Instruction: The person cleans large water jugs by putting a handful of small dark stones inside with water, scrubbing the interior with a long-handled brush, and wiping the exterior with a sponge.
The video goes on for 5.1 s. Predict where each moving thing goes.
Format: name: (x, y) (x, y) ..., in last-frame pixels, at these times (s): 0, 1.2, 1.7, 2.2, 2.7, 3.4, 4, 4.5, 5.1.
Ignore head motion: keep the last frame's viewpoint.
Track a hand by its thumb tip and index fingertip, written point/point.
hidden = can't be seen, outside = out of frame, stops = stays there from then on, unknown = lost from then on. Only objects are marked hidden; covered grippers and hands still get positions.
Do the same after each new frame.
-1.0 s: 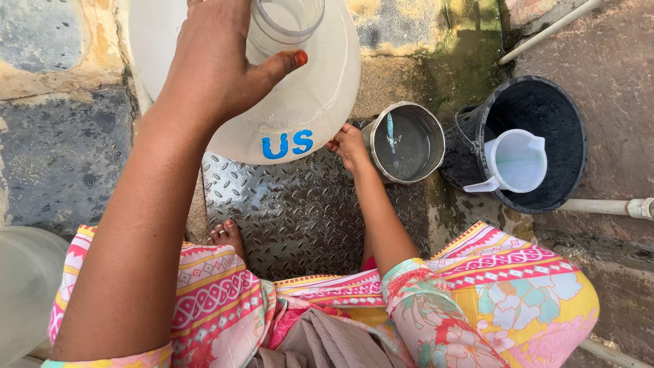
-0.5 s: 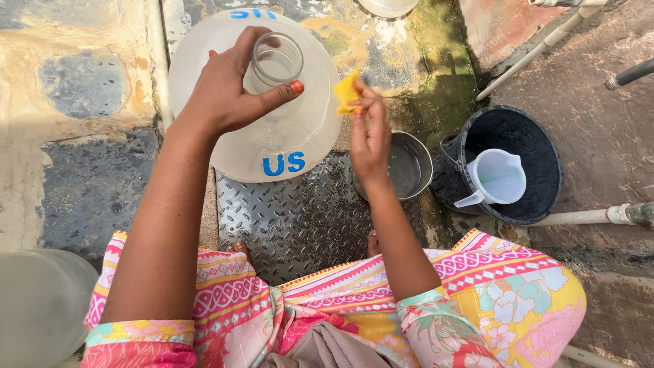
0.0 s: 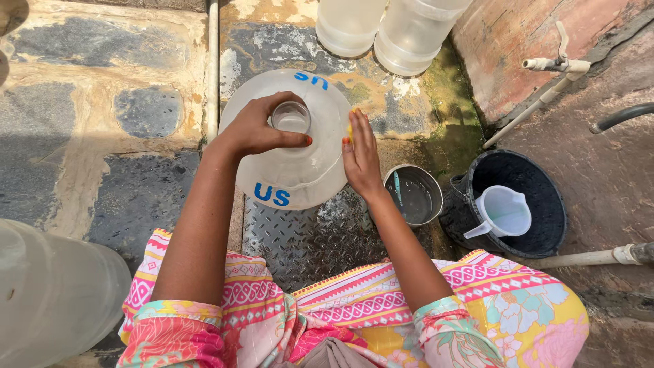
large translucent water jug with blue US lettering: (288, 141) (288, 148) (287, 147) (276, 147) (268, 155) (265, 152) (258, 152) stops
yellow sponge: (350, 125) (322, 143) (340, 150) (367, 189) (358, 169) (330, 157) (346, 199) (317, 146) (334, 159)
left hand: (307, 141)/(297, 103) (269, 116)/(259, 110) (265, 119)/(256, 111) (232, 121)/(224, 107) (209, 123)/(201, 117) (203, 126)/(194, 120) (182, 129)/(175, 124) (194, 127)/(185, 123) (190, 127)/(180, 125)
right hand: (343, 142)/(350, 117) (323, 165)/(320, 129) (342, 153)/(342, 131) (373, 180)/(369, 182) (363, 170)/(356, 170) (332, 164)/(329, 150) (368, 184)/(351, 182) (337, 164)/(322, 142) (340, 171)/(337, 157)

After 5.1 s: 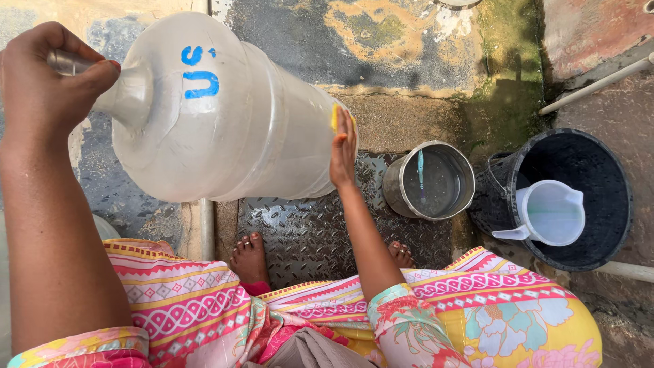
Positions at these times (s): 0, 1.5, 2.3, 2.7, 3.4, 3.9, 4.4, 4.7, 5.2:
large translucent water jug with blue US lettering: (223, 110) (238, 110) (236, 112) (238, 115) (244, 113) (248, 117) (259, 121) (255, 112) (248, 103)
yellow sponge: (335, 118) (368, 144) (358, 143) (282, 149) (274, 125) (225, 185) (174, 163) (270, 144) (343, 139)
left hand: (109, 73)/(90, 69) (120, 71)/(96, 65) (111, 76)/(87, 71) (124, 83)/(95, 71) (179, 84)/(124, 56) (181, 78)/(126, 56) (176, 67)/(132, 56) (170, 65)/(124, 55) (140, 62)/(97, 56)
right hand: (341, 140)/(341, 111) (362, 157)/(373, 141) (338, 156)/(361, 133) (272, 181)/(289, 129) (250, 186)/(277, 114) (214, 243)/(201, 186) (172, 251)/(159, 167) (240, 202)/(262, 139) (313, 172)/(345, 133)

